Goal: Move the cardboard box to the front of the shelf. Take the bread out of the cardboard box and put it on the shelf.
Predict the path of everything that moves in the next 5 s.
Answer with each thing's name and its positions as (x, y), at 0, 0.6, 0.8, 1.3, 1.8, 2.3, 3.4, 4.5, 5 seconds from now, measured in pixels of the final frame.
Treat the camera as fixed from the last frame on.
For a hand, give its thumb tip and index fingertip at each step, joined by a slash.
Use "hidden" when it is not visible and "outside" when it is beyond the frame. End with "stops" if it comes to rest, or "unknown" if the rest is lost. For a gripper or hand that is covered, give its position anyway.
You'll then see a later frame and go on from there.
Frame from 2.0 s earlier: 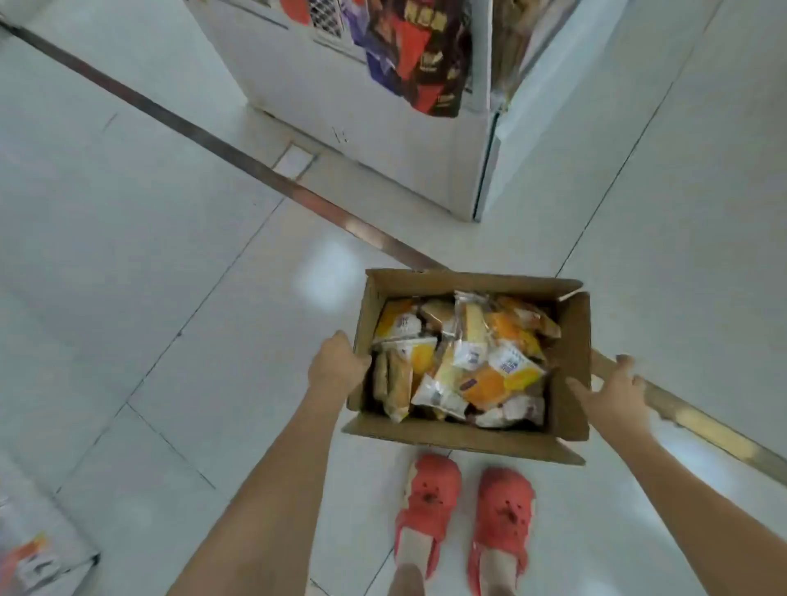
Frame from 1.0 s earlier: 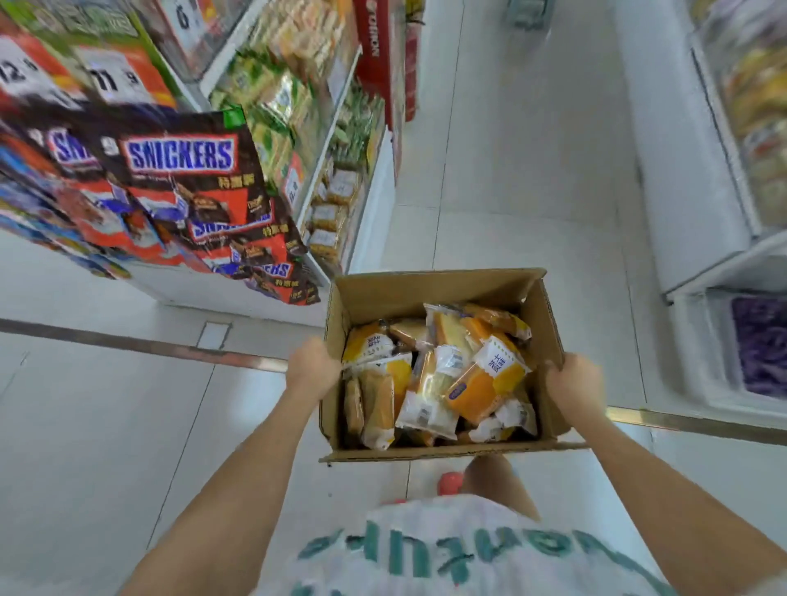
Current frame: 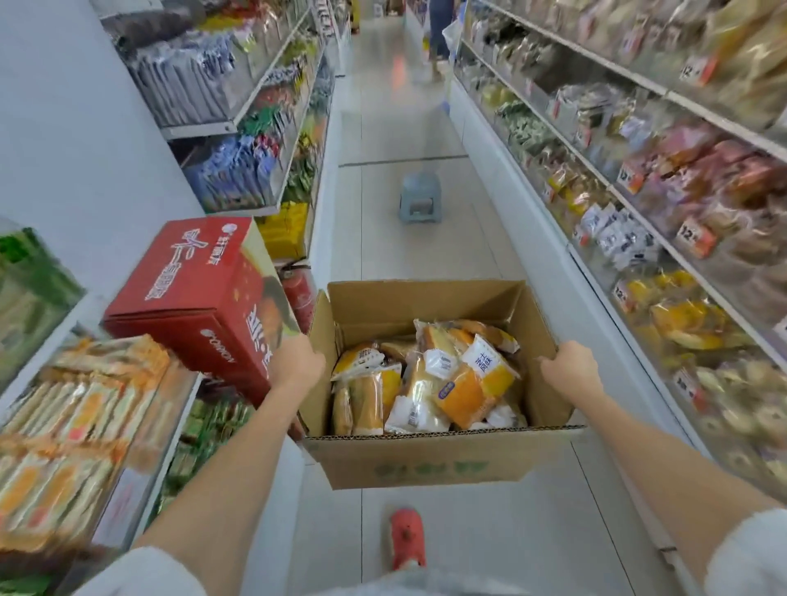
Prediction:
open cardboard box: (433, 383) (444, 200) (443, 164) (446, 116) (464, 92) (478, 96) (483, 136) (477, 186) (475, 177)
left hand: (309, 354)/(306, 362) (374, 185)/(371, 188) (381, 149)/(377, 153) (401, 97)/(399, 101) (427, 75)/(425, 78) (455, 74)/(453, 75) (478, 109)/(477, 106) (480, 161)/(475, 162) (477, 155)/(482, 156)
right hand: (540, 360)/(557, 371) (506, 192)/(511, 191) (499, 159)/(503, 154) (490, 120)/(493, 116) (501, 95)/(503, 93) (506, 104)/(504, 104) (491, 141)/(488, 142) (486, 189)/(485, 190) (483, 176)/(492, 168)

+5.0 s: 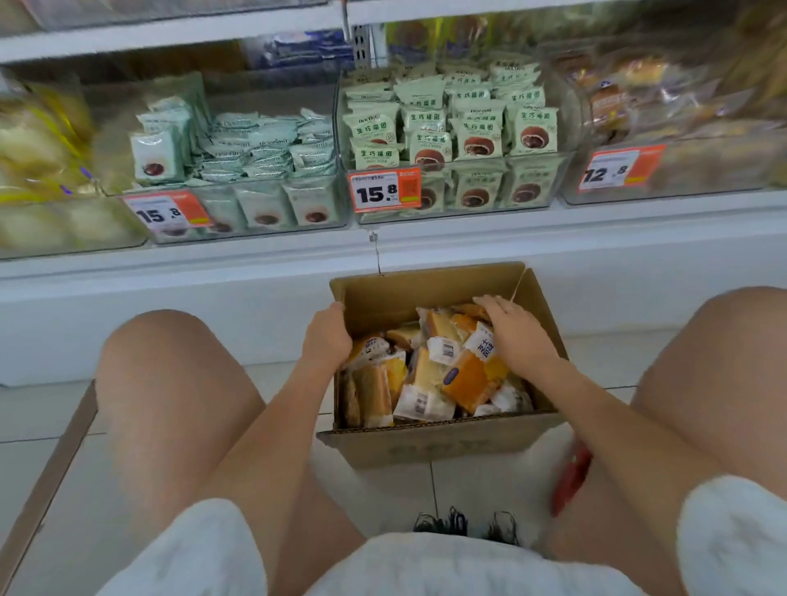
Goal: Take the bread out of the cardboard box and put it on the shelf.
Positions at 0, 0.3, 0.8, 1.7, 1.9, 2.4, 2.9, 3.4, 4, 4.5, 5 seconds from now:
open cardboard box: (445, 366) (439, 341) stops
orange and white bread packet: (476, 366) (476, 367) (465, 330) outside outside outside outside outside outside stops
left hand: (342, 329)/(342, 314) (368, 336)/(382, 309) (436, 350)/(430, 330) outside outside outside outside outside (380, 40)/outside (424, 332)/(425, 330) (408, 329)/(417, 325)
right hand: (501, 332)/(480, 292) (491, 348)/(487, 319) (474, 295)/(479, 312) outside outside outside outside outside outside (443, 355)/(431, 318) (450, 353)/(455, 339)

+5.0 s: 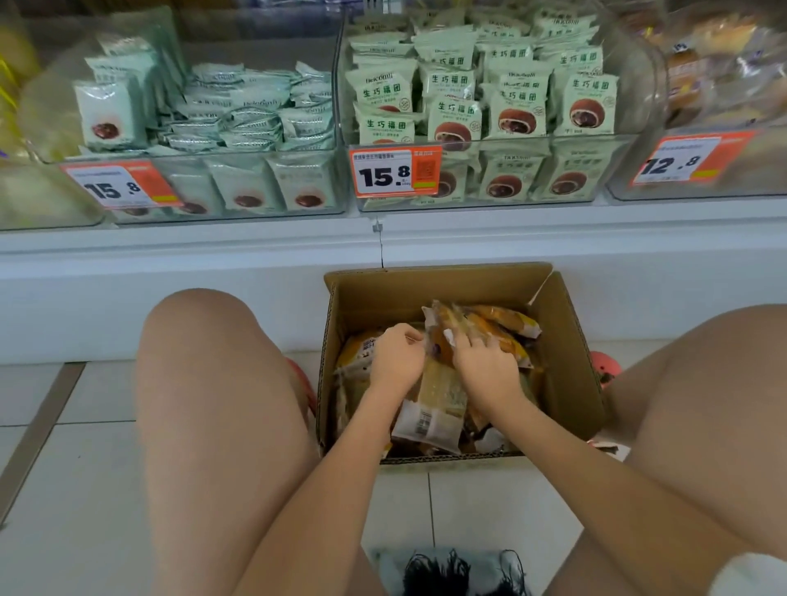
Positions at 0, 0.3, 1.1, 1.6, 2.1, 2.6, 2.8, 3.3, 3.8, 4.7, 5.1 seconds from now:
orange and white bread packet: (443, 333) (439, 327) (445, 263) outside outside outside outside outside stops
orange and white bread packet: (433, 407) (433, 407) (433, 407) (433, 407) (433, 407) (433, 407) (433, 407) (433, 407) (433, 407) (440, 408) (438, 317)
left hand: (412, 339)/(423, 333) (388, 309)/(402, 317) (382, 205)/(369, 254) outside outside outside outside outside (425, 163)/(439, 137) (419, 380)/(413, 377) (442, 311)/(422, 309)
right hand: (460, 367)/(466, 351) (482, 292)/(463, 293) (468, 253)/(455, 246) outside outside outside outside outside (512, 141)/(494, 128) (440, 411)/(450, 388) (428, 321)/(445, 311)

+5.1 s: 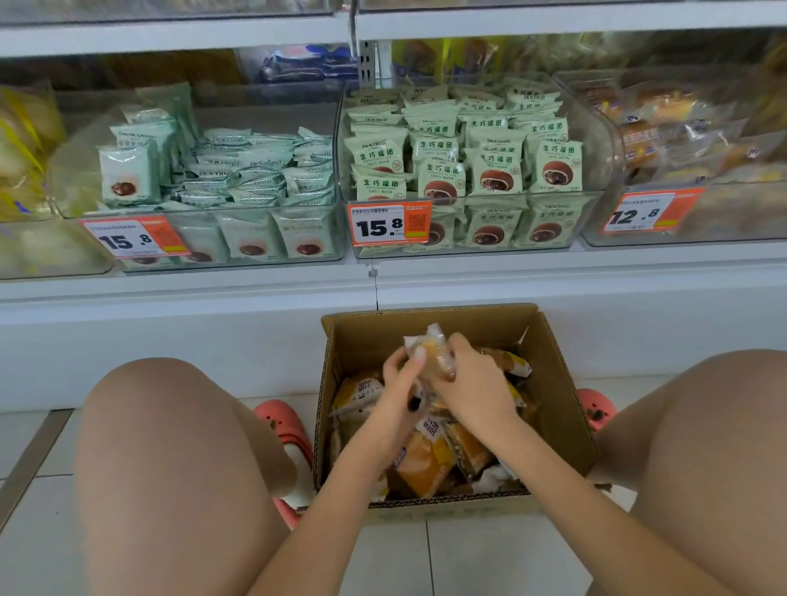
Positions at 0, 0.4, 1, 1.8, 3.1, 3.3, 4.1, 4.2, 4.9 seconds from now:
orange and white bread packet: (432, 356) (421, 372) (436, 307) outside outside outside stops
orange and white bread packet: hidden hidden hidden hidden hidden hidden (398, 377) (399, 377) (401, 353)
left hand: (436, 351)/(416, 349) (411, 360)/(416, 357) (361, 270)/(399, 270) outside outside outside (402, 399)/(409, 392) (403, 393)/(411, 391) (421, 380)/(415, 358)
right hand: (423, 361)/(439, 351) (452, 325)/(456, 316) (482, 268)/(468, 278) outside outside outside (456, 398)/(469, 362) (455, 404)/(474, 371) (422, 319)/(416, 327)

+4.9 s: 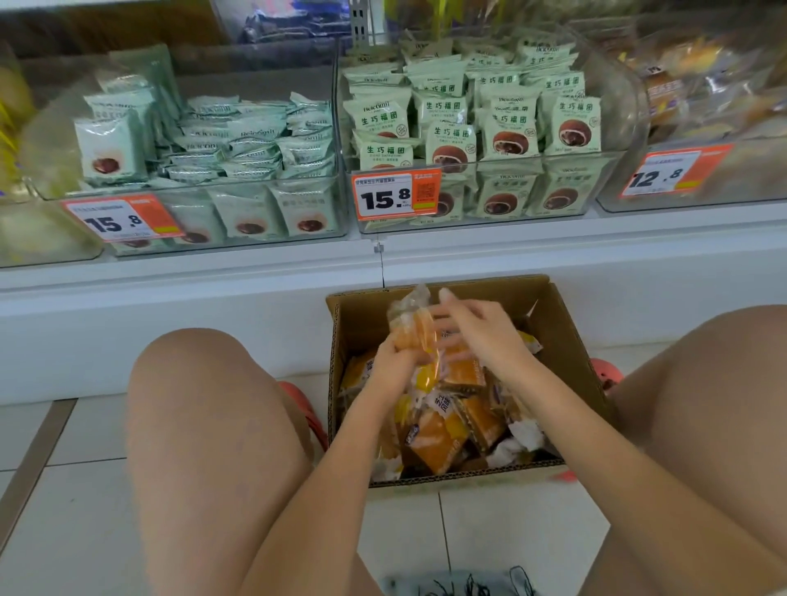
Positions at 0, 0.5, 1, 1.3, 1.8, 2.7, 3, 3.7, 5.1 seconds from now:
orange and white bread packet: (414, 332) (458, 346) (404, 299) (443, 286) outside outside outside stops
left hand: (433, 358)/(426, 335) (450, 356)/(451, 345) (391, 304)/(400, 304) (439, 319)/(436, 302) outside outside outside (455, 258)/(457, 245) (474, 392)/(457, 363)
right hand: (436, 295)/(427, 304) (471, 289)/(468, 299) (443, 326)/(430, 326) (470, 295)/(459, 287) outside outside outside (517, 223)/(506, 211) (450, 307)/(459, 315)

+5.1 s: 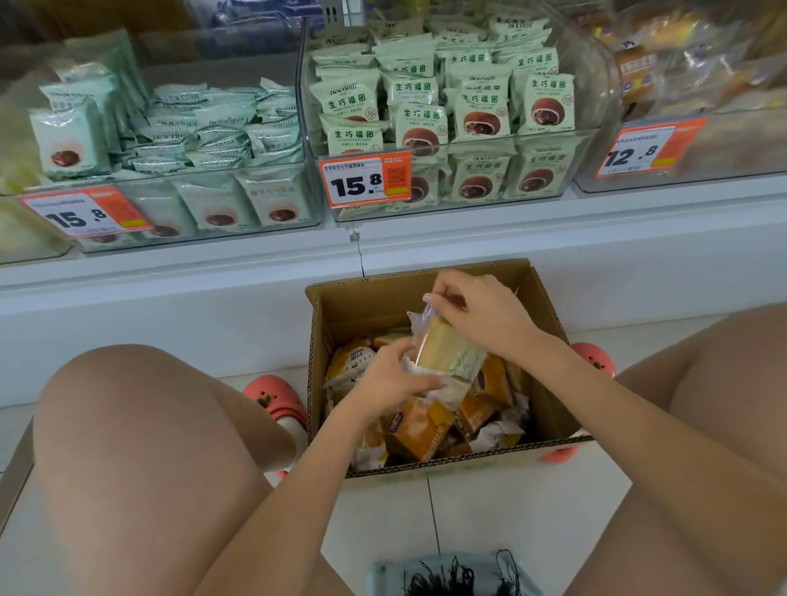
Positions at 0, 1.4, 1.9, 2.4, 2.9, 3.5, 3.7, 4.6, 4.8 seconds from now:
orange and white bread packet: (446, 350) (433, 321) (394, 321) (414, 313) (435, 260) outside outside outside outside
left hand: (452, 378)/(436, 350) (388, 327)/(388, 333) (382, 290)/(416, 308) (399, 292)/(412, 299) (364, 250)/(362, 272) outside outside outside outside
right hand: (425, 293)/(435, 301) (454, 291)/(460, 298) (368, 354)/(369, 341) (443, 278)/(430, 277) (473, 223)/(465, 221) outside outside outside outside

